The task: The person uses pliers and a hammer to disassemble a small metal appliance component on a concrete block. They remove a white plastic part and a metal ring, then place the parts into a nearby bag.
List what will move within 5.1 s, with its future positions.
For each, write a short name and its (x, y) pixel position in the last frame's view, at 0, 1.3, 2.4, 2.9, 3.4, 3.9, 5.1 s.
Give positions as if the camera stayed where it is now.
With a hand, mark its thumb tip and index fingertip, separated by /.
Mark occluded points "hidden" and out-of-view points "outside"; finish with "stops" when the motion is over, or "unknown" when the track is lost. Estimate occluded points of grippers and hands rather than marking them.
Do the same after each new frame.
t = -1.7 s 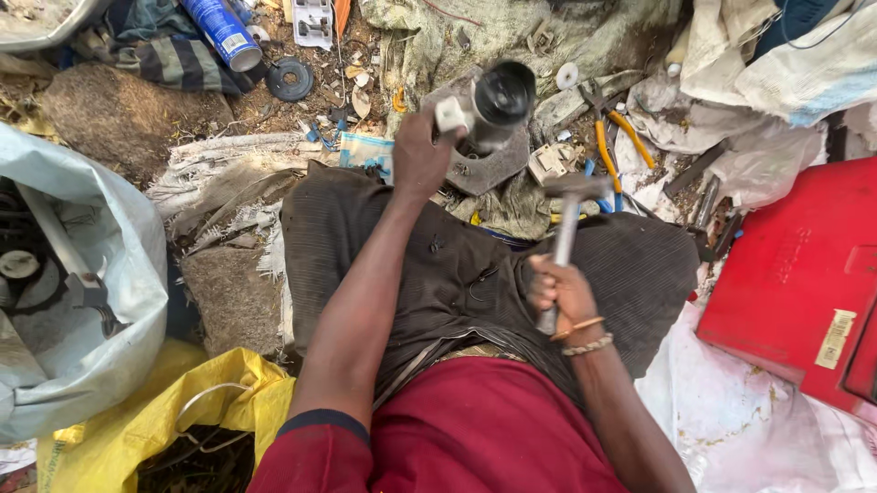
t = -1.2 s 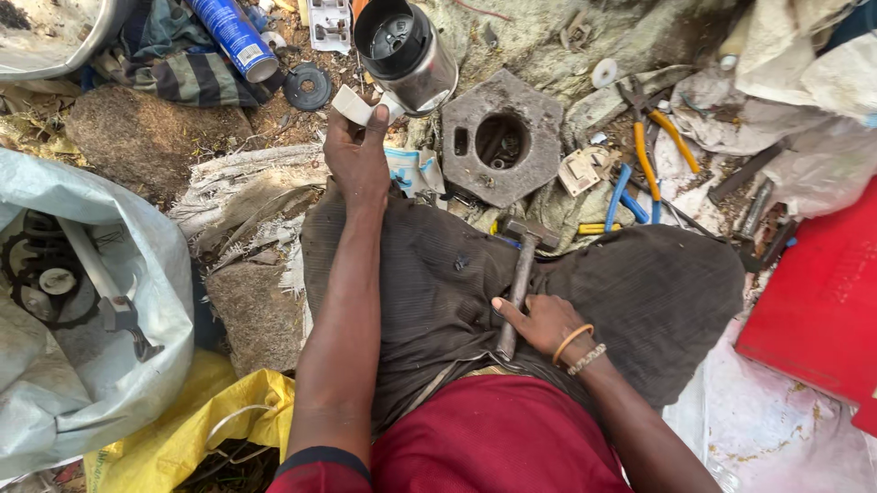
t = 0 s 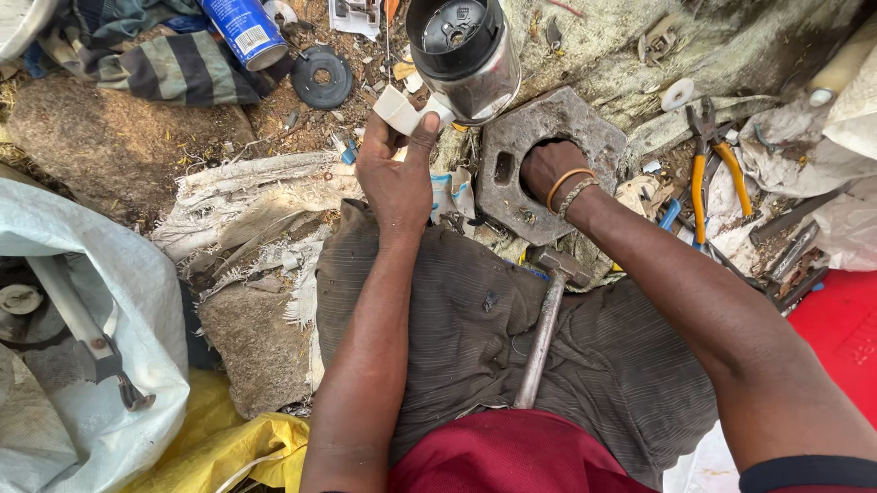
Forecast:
steel mixer jar with black base and white handle: (463, 55) (465, 55) (470, 52) (469, 46) (463, 56) (463, 56) (388, 53)
small metal ring bushing: hidden hidden hidden (538, 176) (553, 231) (573, 207) (573, 220)
left hand: (435, 116)/(415, 102) (437, 114)/(415, 96) (443, 111)/(421, 98) (444, 108)/(418, 95) (440, 107)/(415, 96) (440, 105)/(416, 91) (561, 297)/(562, 261)
right hand: (540, 173)/(552, 176) (545, 176)/(557, 176) (546, 177)/(550, 171) (542, 191)/(540, 176) (560, 239)/(561, 221) (568, 221)/(590, 189) (585, 259)/(581, 249)

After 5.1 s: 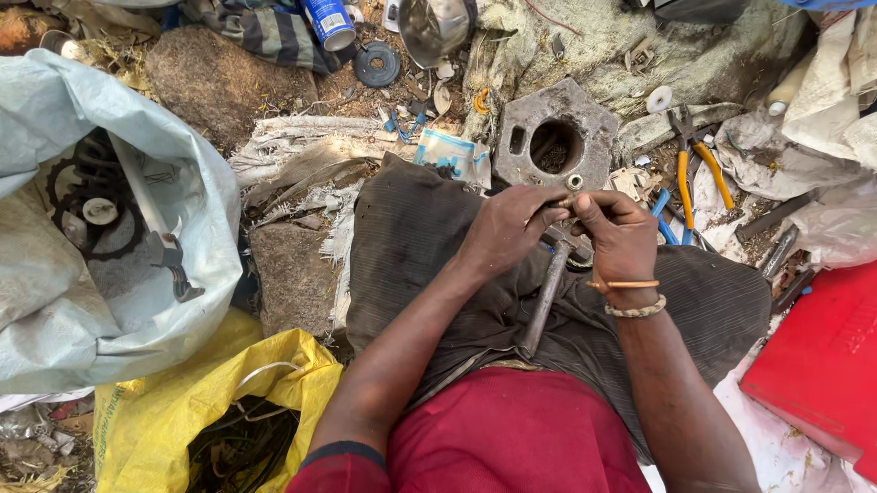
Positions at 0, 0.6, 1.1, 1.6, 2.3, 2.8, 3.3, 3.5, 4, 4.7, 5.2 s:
metal-handled hammer: (550, 285) (550, 285) (550, 285) (550, 285) (546, 288) (544, 290) (578, 286) (580, 295) (556, 222) (586, 228) (590, 224)
small dark metal shaft piece: (565, 203) hidden hidden hidden hidden hidden (529, 183) (527, 182) (530, 182) stops
left hand: (566, 216)/(567, 189) (500, 103)/(485, 101) (479, 104)/(478, 89) (480, 111)/(480, 95) (489, 108)/(477, 85) (537, 159)/(540, 147) (509, 173)/(519, 171) (510, 178)/(516, 178) (511, 171)/(517, 174) stops
right hand: (586, 199)/(582, 194) (577, 237)/(578, 231) (557, 234)/(559, 226) (527, 181)/(530, 175) (514, 248)/(557, 163) (528, 306)/(554, 280) (573, 255)/(559, 260) (572, 283)/(576, 263) (545, 240)/(572, 208) (564, 258)/(598, 225) (565, 248)/(601, 213)

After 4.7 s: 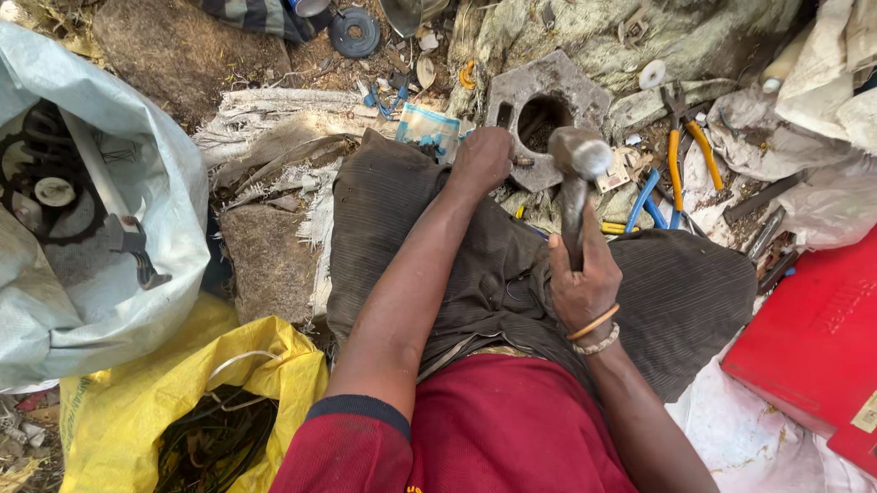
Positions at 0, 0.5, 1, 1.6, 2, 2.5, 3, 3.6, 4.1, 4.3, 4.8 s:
metal-handled hammer: (574, 208) (578, 204) (573, 196) (577, 242) (569, 210) (563, 204) (556, 203) (554, 198) (558, 203) (547, 206) (551, 274)
left hand: (501, 153)/(505, 156) (502, 152)/(505, 156) (504, 150)/(507, 153) (510, 160)/(513, 156) (503, 158)/(509, 158) (506, 154)/(509, 156) (506, 152)/(508, 153) (506, 149)/(507, 151) (505, 151)/(509, 152) (505, 151)/(507, 151) (519, 164)/(518, 161)
right hand: (551, 239)/(587, 206) (552, 229)/(589, 193) (553, 224)/(588, 189) (559, 253)/(590, 218) (550, 239)/(584, 202) (545, 232)/(578, 196) (544, 228)/(574, 192) (548, 226)/(574, 190) (549, 233)/(575, 196) (541, 228)/(570, 193) (544, 270)/(552, 247)

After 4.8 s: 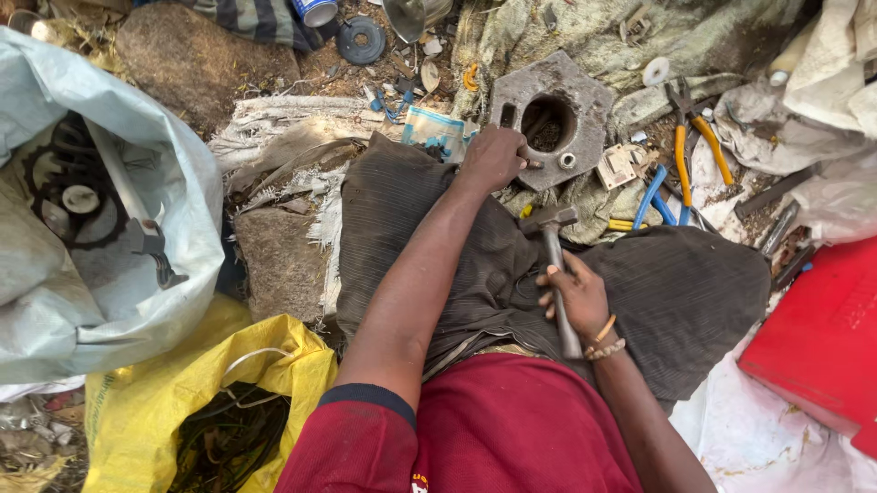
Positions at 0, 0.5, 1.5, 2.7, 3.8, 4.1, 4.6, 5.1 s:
metal-handled hammer: (558, 271) (557, 276) (565, 263) (564, 217) (577, 202) (571, 197) (581, 196) (567, 271)
small dark metal shaft piece: (533, 164) (548, 192) (528, 169) hidden (529, 166) stops
left hand: (524, 163)/(523, 161) (549, 191)/(543, 181) (517, 157)/(516, 159) (518, 162)/(517, 159) (513, 158)/(516, 158) (511, 157)/(516, 156) (515, 154)/(516, 154) (526, 172)/(530, 156)
right hand: (551, 268)/(559, 245) (555, 202)/(558, 189) (558, 243)/(548, 240) (545, 235)/(576, 200) (557, 227)/(584, 188) (559, 230)/(580, 188) (565, 224)/(592, 184) (556, 266)/(568, 243)

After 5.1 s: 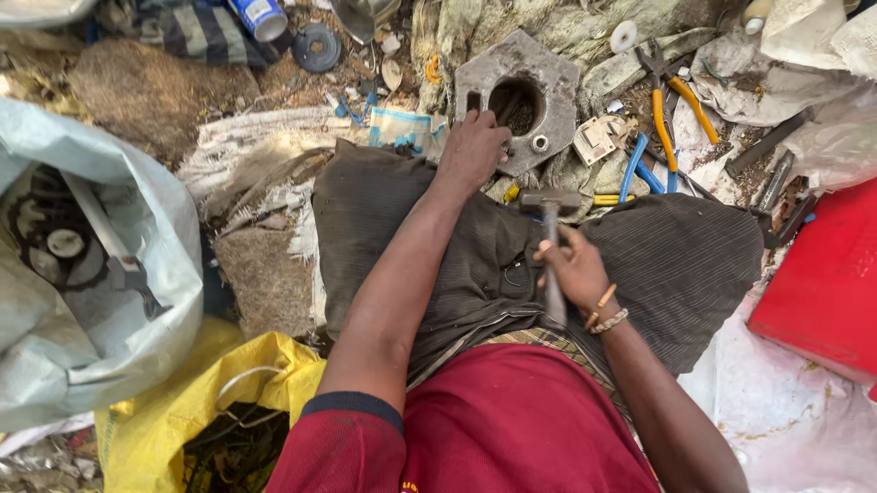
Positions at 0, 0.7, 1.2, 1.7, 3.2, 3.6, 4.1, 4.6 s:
metal-handled hammer: (552, 253) (533, 282) stops
small dark metal shaft piece: (508, 151) (517, 144) (509, 126) (499, 107) (570, 223) (587, 218) hidden hidden
left hand: (502, 157)/(505, 140) (509, 158)/(511, 144) (504, 124)/(502, 119) (491, 118)/(500, 115) (566, 231)/(562, 212) (598, 264)/(609, 247) (543, 228)/(553, 203) (94, 324)/(26, 309)
right hand: (543, 248)/(554, 223) (518, 149)/(518, 138) (479, 186)/(468, 179) (509, 185)/(511, 185) (605, 199)/(584, 200) (588, 203)/(575, 202) (569, 208)/(552, 211) (599, 191)/(579, 201)

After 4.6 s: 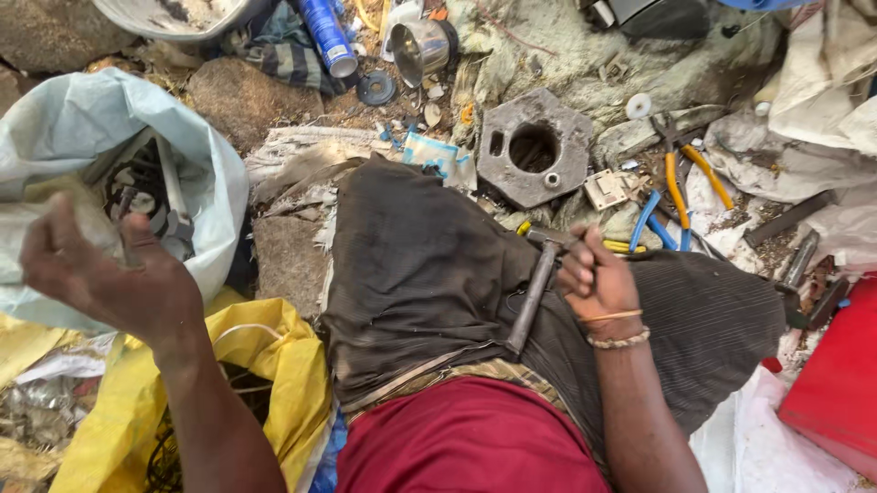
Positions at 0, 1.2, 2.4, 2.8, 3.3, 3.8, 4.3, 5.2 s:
small metal ring bushing: (551, 179) (551, 179) (551, 179) (551, 179) (551, 179) (594, 170) (576, 173) (572, 165)
blue-handled screwdriver: (667, 241) (667, 241) hidden (711, 233) (491, 132) (540, 184) (537, 185) (551, 170)
left hand: (138, 220)/(96, 201) (377, 173)/(378, 185) (462, 243)/(463, 219) (495, 247)/(495, 239) (495, 146)/(487, 154) (534, 186)/(539, 174) (526, 190)/(521, 187) (528, 172)/(531, 167)
right hand: (601, 227)/(581, 235) (442, 146)/(439, 150) (641, 247)/(652, 236) (698, 237)/(718, 240) (547, 201)/(557, 181) (595, 177)/(603, 163) (573, 186)/(615, 161) (543, 287)/(546, 279)

